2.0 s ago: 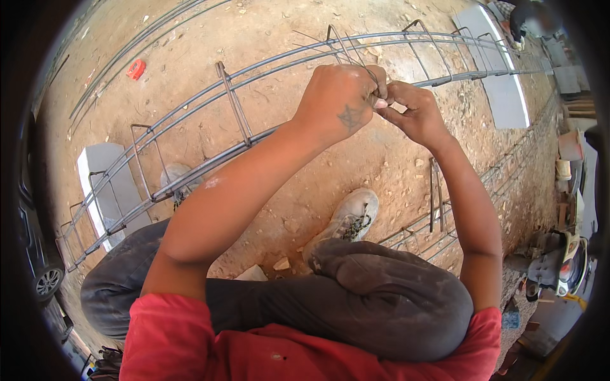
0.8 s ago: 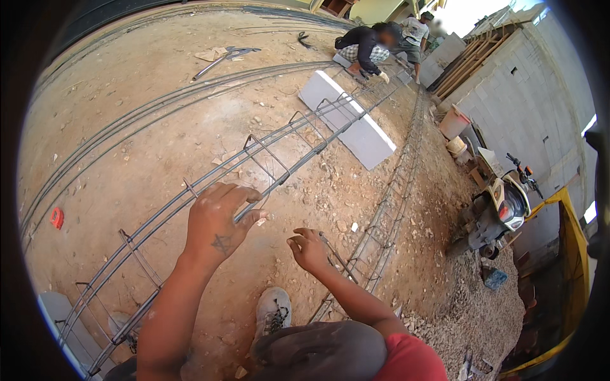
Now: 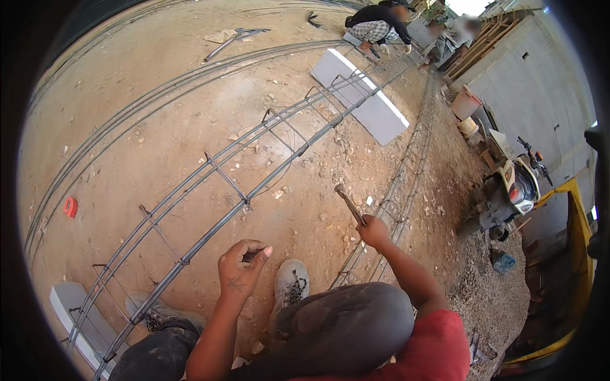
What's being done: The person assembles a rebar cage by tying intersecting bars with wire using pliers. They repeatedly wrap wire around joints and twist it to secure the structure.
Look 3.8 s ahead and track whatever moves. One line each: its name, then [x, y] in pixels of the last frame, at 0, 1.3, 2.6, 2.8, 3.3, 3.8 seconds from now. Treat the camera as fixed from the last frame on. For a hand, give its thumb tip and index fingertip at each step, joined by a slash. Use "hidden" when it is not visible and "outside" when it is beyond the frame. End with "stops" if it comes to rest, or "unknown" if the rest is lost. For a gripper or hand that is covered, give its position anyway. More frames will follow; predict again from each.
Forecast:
long steel pincer pliers: [352, 207] [116, 285] [139, 296] [137, 289] [134, 287] [134, 285]
left hand: [270, 251]/[262, 249] [62, 265]/[74, 272] [89, 271]/[104, 283] [88, 265]/[102, 275] [88, 256]/[101, 267] [92, 253]/[104, 265]
right hand: [360, 224]/[363, 226] [308, 320]/[327, 307] [290, 334]/[294, 330] [288, 334]/[292, 331] [288, 335]/[292, 335] [288, 341]/[291, 342]

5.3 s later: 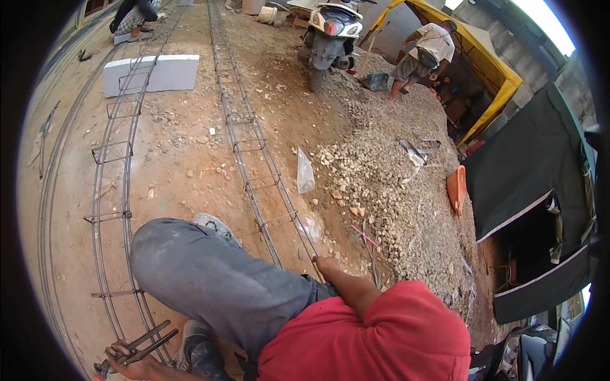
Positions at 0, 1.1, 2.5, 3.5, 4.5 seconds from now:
long steel pincer pliers: [136, 350] [133, 338] [151, 216] [155, 205] [167, 179]
left hand: [107, 356]/[109, 353] [101, 350]/[101, 340] [136, 204]/[144, 203] [149, 196]/[153, 194] [151, 174]/[171, 186]
right hand: [314, 257]/[324, 264] [308, 273]/[308, 278] [184, 207]/[169, 199] [181, 199]/[172, 201] [181, 180]/[184, 182]

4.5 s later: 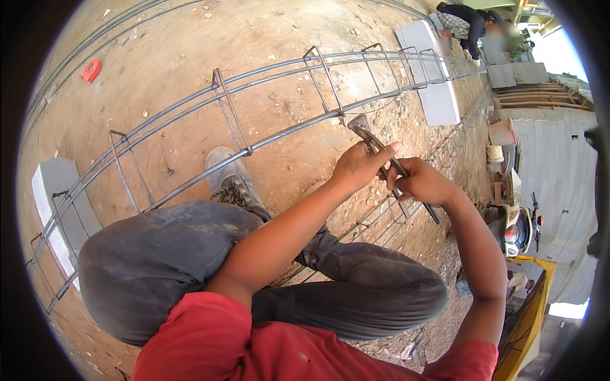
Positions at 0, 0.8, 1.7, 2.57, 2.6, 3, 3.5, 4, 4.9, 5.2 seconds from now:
long steel pincer pliers: [391, 166] [397, 148] [396, 144] [393, 134] [394, 134] [394, 117] [377, 161] [393, 150] [395, 130] [394, 119]
left hand: [397, 147]/[377, 165] [391, 119]/[389, 147] [384, 110]/[383, 142] [377, 105]/[379, 115] [377, 104]/[380, 114] [375, 135]/[370, 149] [381, 136]/[386, 141] [385, 113]/[387, 129] [397, 114]/[394, 118] [393, 100]/[390, 110]
right hand: [396, 186]/[391, 187] [416, 166]/[410, 162] [418, 147]/[413, 145] [414, 148]/[419, 139] [414, 142]/[418, 135] [421, 114]/[423, 110] [385, 203]/[389, 208] [420, 182]/[419, 171] [429, 148]/[426, 136] [429, 126]/[426, 120]

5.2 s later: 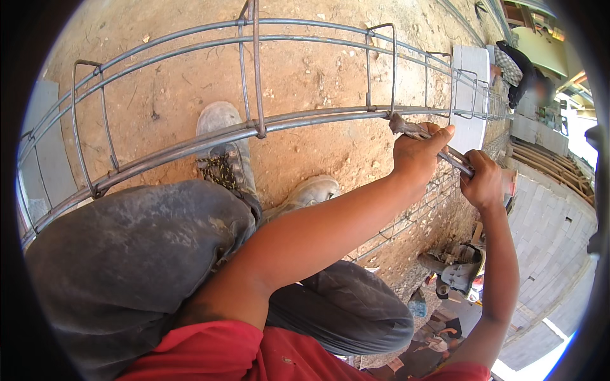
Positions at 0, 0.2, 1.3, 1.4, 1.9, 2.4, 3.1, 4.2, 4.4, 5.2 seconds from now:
long steel pincer pliers: [438, 147] [442, 141] [422, 177] [417, 186] [434, 181] [425, 172] [436, 181] [434, 182] [427, 192] [474, 280]
left hand: [450, 130]/[442, 139] [451, 122]/[446, 130] [431, 157]/[432, 167] [435, 164]/[436, 177] [435, 143]/[432, 164] [412, 155]/[408, 156] [444, 141]/[441, 156] [450, 147]/[440, 178] [435, 168]/[406, 189] [487, 267]/[466, 249]
right hand: [467, 169]/[468, 162] [478, 157]/[476, 150] [426, 228]/[427, 232] [426, 243]/[421, 247] [440, 223]/[459, 207] [427, 214]/[435, 218] [446, 225]/[467, 211] [449, 233]/[454, 220] [441, 223]/[431, 242] [457, 320]/[453, 298]

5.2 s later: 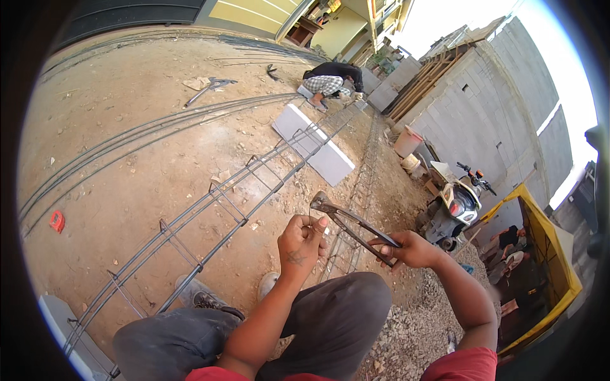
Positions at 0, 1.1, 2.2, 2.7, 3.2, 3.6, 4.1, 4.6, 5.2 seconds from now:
long steel pincer pliers: [356, 227] [345, 271] [333, 206] stops
thin tie wire: [322, 231] [284, 149] [296, 147] [307, 184] [281, 207] [285, 200] [282, 194] [274, 190] [273, 188]
left hand: [328, 218]/[320, 225] [343, 90]/[335, 108] [303, 150]/[298, 158] [275, 181]/[263, 181] [282, 195]/[267, 192] [281, 191]/[269, 196] [281, 173]/[266, 176] [276, 179]/[267, 176] [275, 174]/[268, 182]
right hand: [381, 249]/[372, 246] [355, 282]/[361, 283] [300, 145]/[293, 145] [302, 178]/[295, 182] [278, 200]/[271, 203] [276, 196]/[271, 196] stops

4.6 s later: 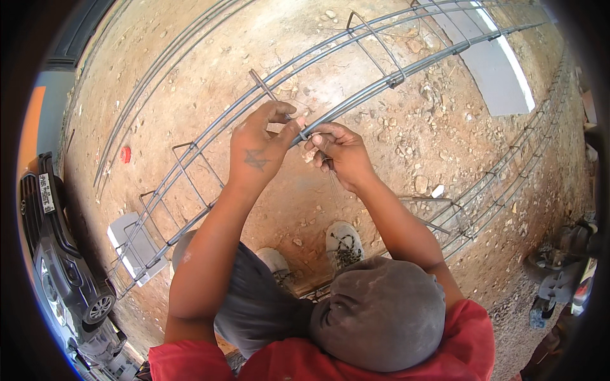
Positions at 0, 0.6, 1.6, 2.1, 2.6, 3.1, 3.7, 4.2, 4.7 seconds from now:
thin tie wire: [309, 133] [304, 131] [303, 137] [303, 146] [303, 146] [301, 143] [302, 141] [311, 140] [316, 139]
left hand: [300, 120]/[288, 108] [288, 116]/[279, 127] [284, 126]/[294, 144] [300, 163]/[295, 162] [292, 166]/[294, 156] [291, 159]/[276, 139] [291, 134]/[299, 150] [299, 132]/[300, 139] [303, 132]/[302, 130]
right hand: [312, 138]/[308, 133] [314, 135]/[312, 131] [303, 139]/[308, 131] [305, 139]/[308, 132] [300, 144]/[304, 137] [295, 143]/[306, 141] [297, 144]/[304, 133] [318, 147]/[308, 133] [331, 150]/[314, 137]

